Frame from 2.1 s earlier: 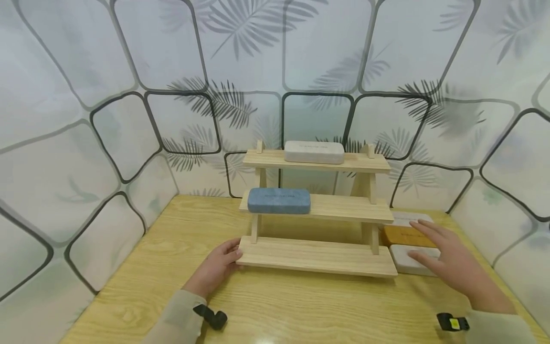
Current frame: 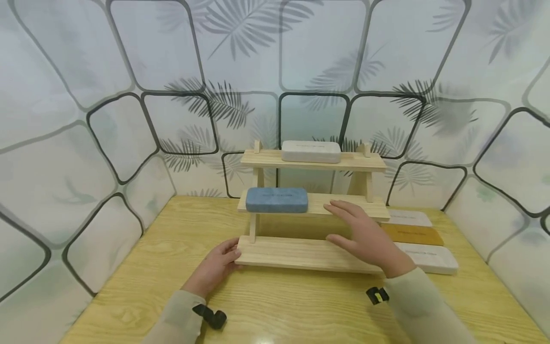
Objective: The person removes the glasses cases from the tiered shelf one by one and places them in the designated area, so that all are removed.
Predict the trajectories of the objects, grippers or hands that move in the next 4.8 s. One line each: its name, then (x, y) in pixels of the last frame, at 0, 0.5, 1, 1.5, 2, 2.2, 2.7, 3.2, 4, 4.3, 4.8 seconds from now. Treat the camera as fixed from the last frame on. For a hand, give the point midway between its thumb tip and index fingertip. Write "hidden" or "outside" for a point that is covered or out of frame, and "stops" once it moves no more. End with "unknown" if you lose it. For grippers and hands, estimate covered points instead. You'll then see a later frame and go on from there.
blue glasses case: (277, 200) (277, 200) (277, 200) (276, 200) (276, 201) (277, 203) (283, 205) (306, 212) (345, 230) (362, 234) (398, 250)
right hand: (325, 222) (301, 206) (284, 198) (272, 202) (274, 203) (275, 204) (282, 207) (308, 214) (347, 232) (364, 239) (399, 254)

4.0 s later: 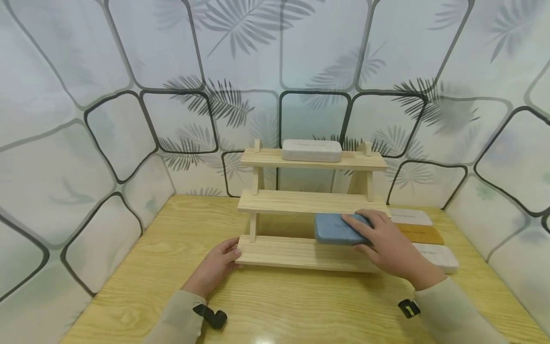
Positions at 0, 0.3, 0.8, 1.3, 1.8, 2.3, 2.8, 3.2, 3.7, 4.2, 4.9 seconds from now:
blue glasses case: (345, 229) (363, 234) (400, 251) (436, 270) (434, 278) (435, 280) (431, 273) (425, 275) stops
right hand: (348, 232) (365, 238) (400, 254) (436, 272) (431, 281) (430, 282) (428, 275) (422, 266) (412, 254) (402, 241) (373, 216)

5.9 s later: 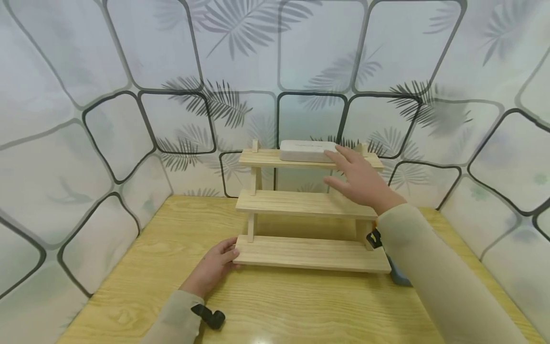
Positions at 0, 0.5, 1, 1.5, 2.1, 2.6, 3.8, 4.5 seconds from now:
white glasses case: (309, 151) (309, 151) (309, 151) (311, 152) (318, 156) (326, 168) (375, 220) (413, 261)
right hand: (324, 165) (314, 149) (308, 147) (310, 150) (316, 155) (324, 171) (374, 221) (410, 261)

